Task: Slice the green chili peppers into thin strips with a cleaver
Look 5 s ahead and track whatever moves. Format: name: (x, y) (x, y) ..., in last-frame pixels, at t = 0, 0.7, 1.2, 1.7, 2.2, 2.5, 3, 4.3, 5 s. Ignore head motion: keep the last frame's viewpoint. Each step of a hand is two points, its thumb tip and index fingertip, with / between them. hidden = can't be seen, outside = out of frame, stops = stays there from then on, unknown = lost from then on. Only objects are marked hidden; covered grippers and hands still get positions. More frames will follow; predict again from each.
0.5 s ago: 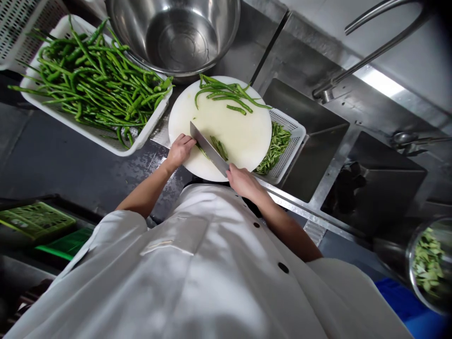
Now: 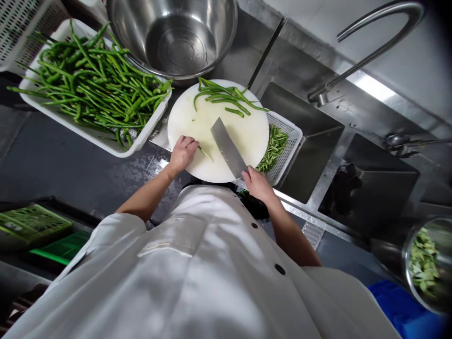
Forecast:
steel cleaver: (229, 149) (219, 164) (209, 145) (209, 163) (245, 147) (243, 149) (227, 155) (239, 153) (204, 147)
green chili pepper piece: (205, 153) (206, 163) (203, 165) hidden hidden hidden hidden hidden hidden
green chili pepper: hidden hidden hidden hidden hidden (206, 91) (206, 134) (207, 158) (200, 140)
left hand: (195, 146)/(198, 147) (199, 153)/(203, 155) (200, 154)/(202, 158) (190, 100)/(191, 96) (222, 92)/(218, 92) (201, 89)/(202, 90) (192, 143)/(194, 144) (201, 154)/(206, 156) (189, 150)/(192, 148)
right hand: (243, 173)/(242, 175) (236, 187)/(235, 190) (217, 170)/(215, 173) (227, 186)/(226, 189) (251, 172)/(248, 175) (249, 174)/(248, 178) (242, 181)/(241, 181) (252, 185)/(251, 183) (221, 173)/(221, 171)

